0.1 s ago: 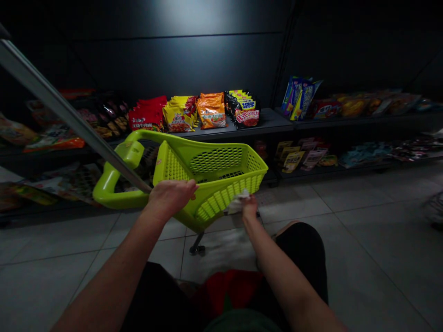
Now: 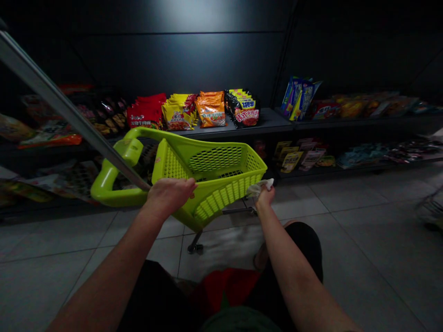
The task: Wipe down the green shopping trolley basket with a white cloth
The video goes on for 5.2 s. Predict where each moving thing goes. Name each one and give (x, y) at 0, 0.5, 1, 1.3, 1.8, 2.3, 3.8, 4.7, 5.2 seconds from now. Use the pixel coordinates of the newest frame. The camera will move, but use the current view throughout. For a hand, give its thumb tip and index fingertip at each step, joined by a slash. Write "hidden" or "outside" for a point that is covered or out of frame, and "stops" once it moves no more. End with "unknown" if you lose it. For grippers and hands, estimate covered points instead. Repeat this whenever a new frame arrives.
white cloth: (259, 191) (244, 197) (207, 228) (248, 196) (238, 203) (205, 227) (203, 233) (229, 190) (247, 185)
right hand: (263, 184)/(262, 182) (246, 197)/(245, 193) (213, 214)/(217, 214) (250, 192)/(252, 191) (240, 199)/(242, 197) (218, 210)/(221, 209) (206, 223)/(208, 224) (229, 187)/(232, 184) (255, 184)/(257, 182)

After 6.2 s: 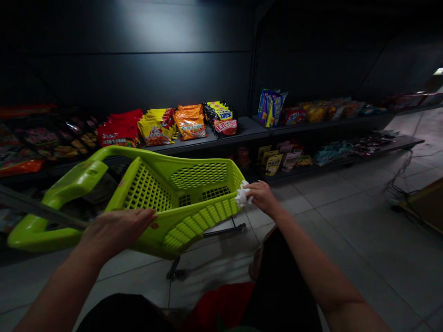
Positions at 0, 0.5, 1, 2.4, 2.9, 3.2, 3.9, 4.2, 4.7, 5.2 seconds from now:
green shopping trolley: (170, 197) (162, 202) (156, 203) (162, 203) (171, 205) (175, 210) (178, 216) (178, 219) (174, 214) (172, 209)
white cloth: (243, 195) (240, 201) hidden (233, 175) (237, 209) (247, 207) (177, 229) (168, 196) (160, 184) (166, 174)
left hand: (149, 219)/(149, 220) (127, 224)/(128, 221) (179, 211)/(170, 218) (176, 219)/(166, 226) (170, 221)/(162, 231) (180, 220)/(171, 228) (148, 210)/(143, 219) (147, 213)/(141, 225) (146, 215)/(140, 227) (133, 197)/(138, 186)

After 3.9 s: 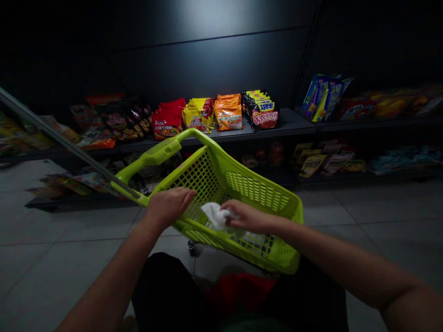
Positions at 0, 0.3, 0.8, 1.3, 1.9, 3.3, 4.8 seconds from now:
white cloth: (217, 216) (209, 184) (201, 172) (206, 163) (200, 168) (214, 176) (197, 176)
left hand: (196, 195)/(189, 201) (195, 198)/(188, 206) (194, 199)/(188, 208) (183, 181)/(186, 172) (176, 172)/(178, 169) (177, 176)/(179, 173) (178, 181)/(183, 171)
right hand: (233, 227)/(225, 221) (215, 187)/(208, 183) (199, 180)/(194, 178) (200, 177)/(199, 171) (194, 179)/(194, 172) (208, 184)/(207, 178) (187, 185)/(189, 179)

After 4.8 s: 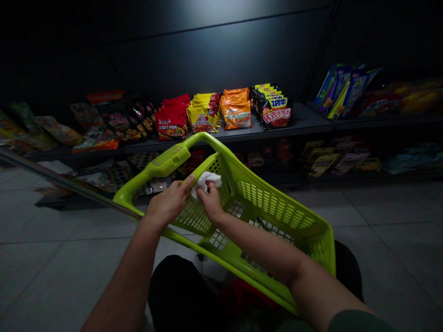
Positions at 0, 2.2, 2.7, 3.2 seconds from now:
white cloth: (207, 183) hidden (218, 209) (199, 228)
left hand: (188, 190)/(192, 177) (186, 186)/(188, 179) (185, 189)/(187, 179) (203, 204)/(214, 196)

